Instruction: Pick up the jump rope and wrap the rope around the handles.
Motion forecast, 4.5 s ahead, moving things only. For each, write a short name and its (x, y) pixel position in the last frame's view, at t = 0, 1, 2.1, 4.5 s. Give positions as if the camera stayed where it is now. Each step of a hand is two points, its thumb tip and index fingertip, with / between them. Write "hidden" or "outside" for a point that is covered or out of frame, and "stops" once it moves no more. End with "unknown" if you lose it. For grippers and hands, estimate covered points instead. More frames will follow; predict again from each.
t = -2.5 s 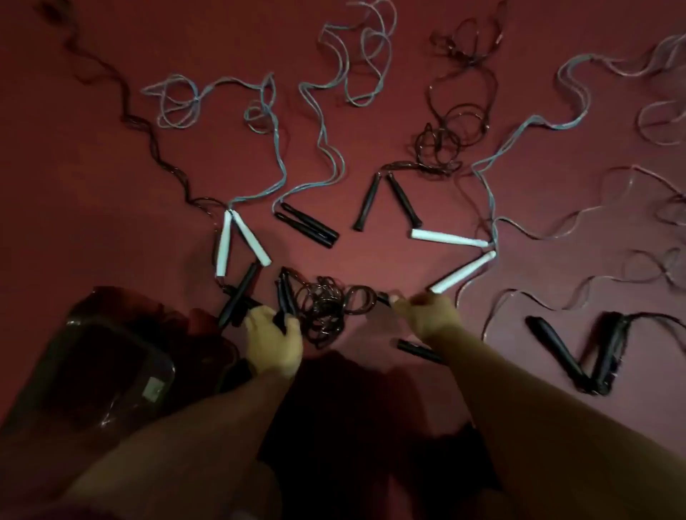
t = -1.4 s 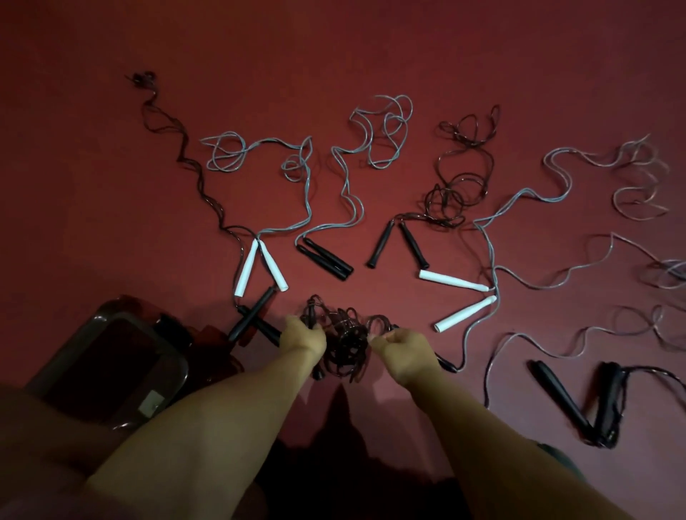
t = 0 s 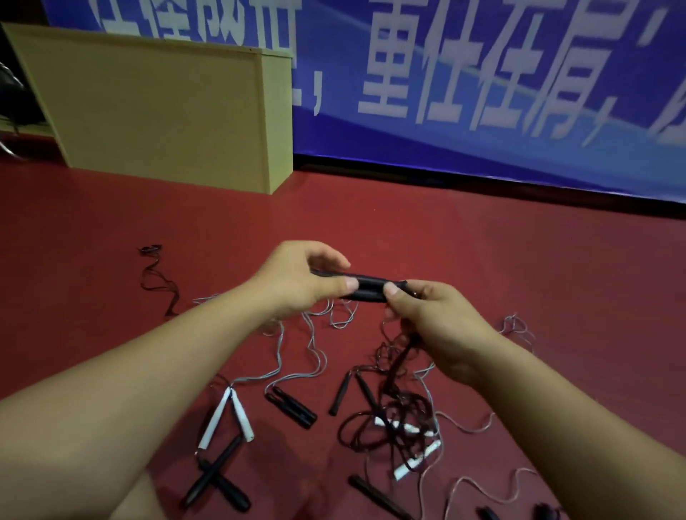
black jump rope with dark cord: (371, 289) (294, 249) (342, 304) (348, 281)
left hand: (355, 285)/(350, 270) (279, 215)/(294, 221) (348, 317)/(330, 330) (348, 291)/(365, 297)
right hand: (384, 283)/(377, 305) (357, 272)/(342, 316) (360, 268)/(351, 298) (396, 294)/(408, 307)

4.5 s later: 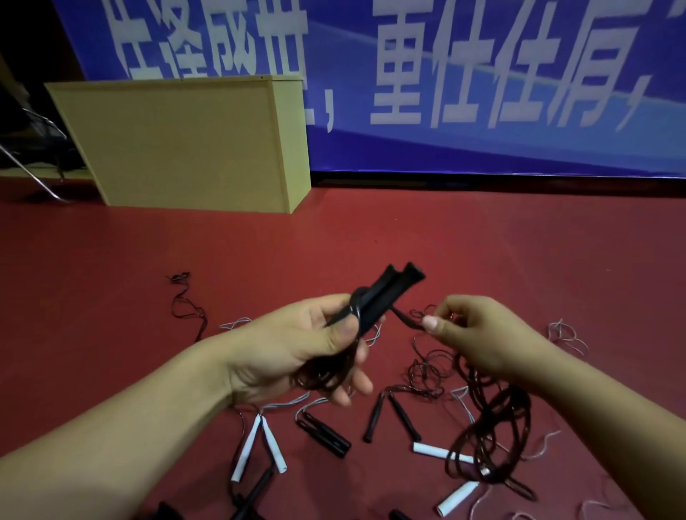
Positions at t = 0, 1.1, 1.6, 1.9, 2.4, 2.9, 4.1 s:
black jump rope with dark cord: (367, 309) (331, 296) (319, 284) (328, 293) (414, 404) (424, 315) (323, 283)
left hand: (364, 327)/(385, 329) (333, 304)/(343, 317) (323, 283)/(324, 309) (334, 293)/(319, 314) (412, 418)/(391, 418) (414, 328)/(425, 337) (318, 295)/(318, 267)
right hand: (422, 317)/(438, 331) (396, 361)/(414, 382) (376, 384)/(406, 406) (368, 379)/(395, 398) (411, 325)/(425, 317) (416, 314)/(433, 334) (388, 382)/(401, 384)

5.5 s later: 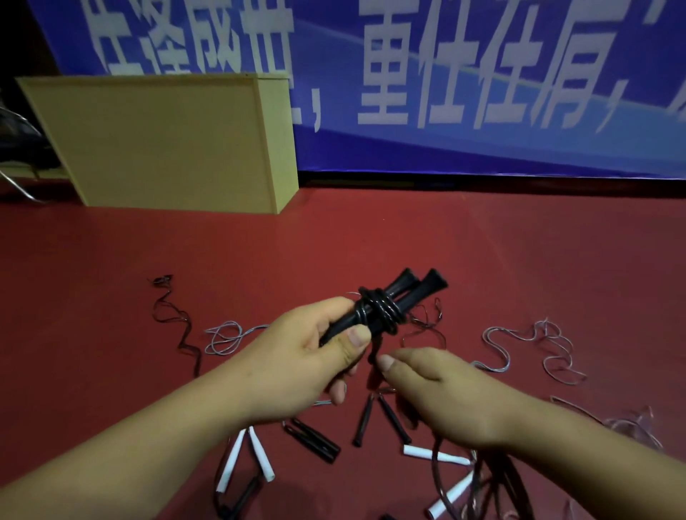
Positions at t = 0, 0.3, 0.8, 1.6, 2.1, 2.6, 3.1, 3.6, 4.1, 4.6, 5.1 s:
black jump rope with dark cord: (379, 311) (349, 275) (275, 260) (350, 274) (312, 267) (288, 276) (316, 306) (407, 408) (391, 306) (344, 292) (298, 273)
left hand: (367, 330)/(361, 349) (346, 289)/(342, 313) (278, 269)/(293, 279) (344, 290)/(347, 307) (308, 281)/(314, 299) (282, 283)/(290, 297) (309, 313)/(303, 327) (390, 420)/(368, 413) (380, 341)/(381, 339) (335, 305)/(324, 302) (289, 289)/(288, 285)
right hand: (376, 354)/(387, 389) (365, 345)/(372, 380) (419, 287)/(386, 346) (375, 306)/(350, 323) (374, 314)/(383, 323) (353, 371)/(349, 384) (365, 346)/(371, 364) (389, 343)/(399, 328) (392, 340)/(405, 354) (353, 394)/(354, 383) (366, 395)/(357, 403)

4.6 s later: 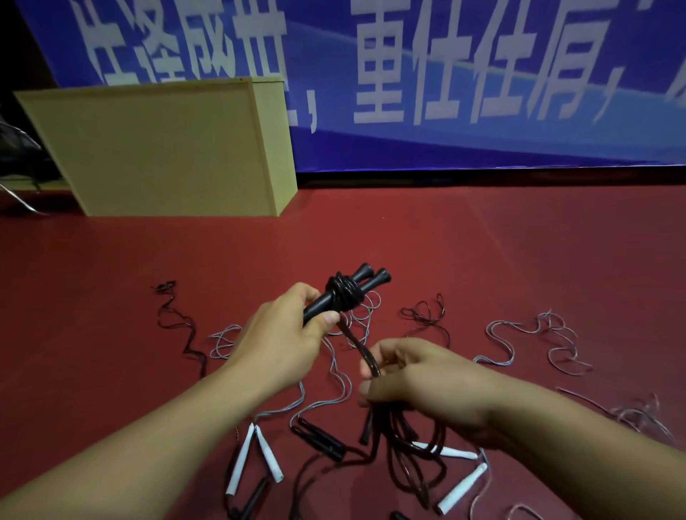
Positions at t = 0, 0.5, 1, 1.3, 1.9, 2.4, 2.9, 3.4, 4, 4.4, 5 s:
black jump rope with dark cord: (343, 293) (297, 276) (269, 269) (243, 267) (246, 269) (310, 263) (324, 274) (325, 305) (404, 429) (463, 437) (319, 265)
left hand: (335, 306)/(324, 303) (289, 292)/(288, 288) (275, 278)/(295, 287) (249, 276)/(262, 288) (249, 281)/(257, 286) (314, 276)/(326, 289) (317, 293)/(327, 301) (316, 318)/(301, 334) (385, 434)/(366, 433) (439, 449)/(413, 447) (312, 280)/(299, 305)
right hand: (356, 394)/(356, 383) (369, 394)/(359, 402) (374, 413)/(379, 410) (405, 364)/(397, 350) (437, 351)/(444, 346) (374, 315)/(363, 331) (360, 365)/(379, 375) (410, 287)/(434, 307) (416, 309)/(413, 310) (402, 373)/(401, 365) (385, 362)/(385, 375)

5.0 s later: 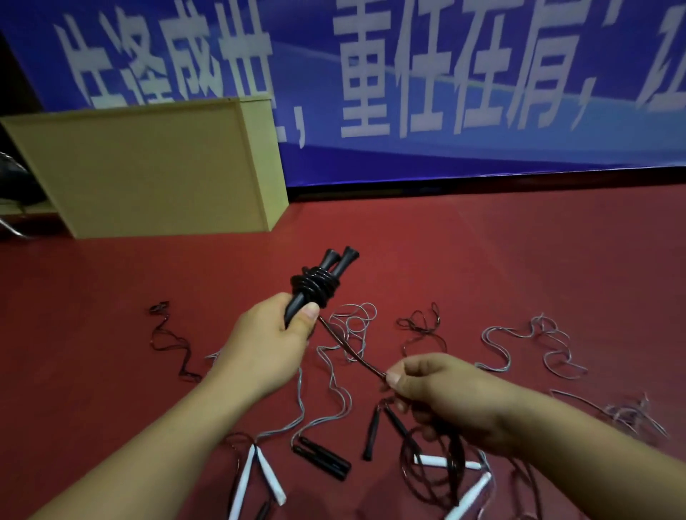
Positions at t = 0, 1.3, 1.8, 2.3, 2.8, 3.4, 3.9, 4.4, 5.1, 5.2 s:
black jump rope with dark cord: (316, 285) (407, 421) (405, 320) (320, 332) (336, 360) (424, 415) (355, 309) (364, 382) (414, 369) (409, 348)
left hand: (310, 300)/(298, 326) (392, 421)/(372, 414) (398, 338)/(387, 366) (305, 341)/(305, 362) (322, 367)/(307, 391) (405, 429)/(388, 432) (342, 331)/(348, 341) (347, 389)/(329, 393) (387, 391)/(380, 406) (392, 373)/(380, 390)
right hand: (385, 379)/(385, 392) (409, 322)/(406, 323) (414, 350)/(434, 360) (380, 403)/(412, 433) (421, 339)/(416, 347) (450, 335)/(461, 321) (409, 368)/(414, 375) (412, 383)/(394, 384) (412, 342)/(425, 357) (418, 341)/(432, 359)

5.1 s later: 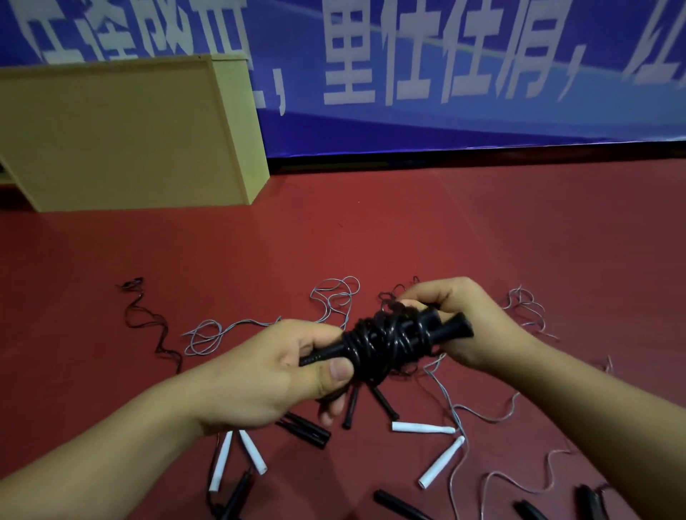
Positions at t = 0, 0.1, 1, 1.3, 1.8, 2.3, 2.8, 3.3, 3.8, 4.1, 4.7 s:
black jump rope with dark cord: (386, 341) (382, 319) (290, 256) (267, 256) (224, 263) (287, 335) (395, 409) (394, 299) (297, 247) (264, 227) (312, 246)
left hand: (356, 364)/(350, 378) (360, 345)/(350, 363) (278, 276)/(289, 296) (258, 273)/(271, 290) (222, 282)/(236, 298) (274, 338)/(265, 339) (362, 408)/(345, 399) (387, 326)/(381, 340) (293, 273)/(313, 281) (267, 249)/(292, 261) (317, 277)/(342, 286)
right hand: (385, 313)/(398, 328) (391, 312)/(406, 330) (354, 352)/(347, 349) (345, 319)/(346, 343) (345, 384)/(354, 401) (368, 348)/(351, 364) (417, 272)/(404, 275) (386, 333)/(376, 331) (311, 358)/(308, 358) (347, 330)/(333, 365) (316, 333)/(330, 347)

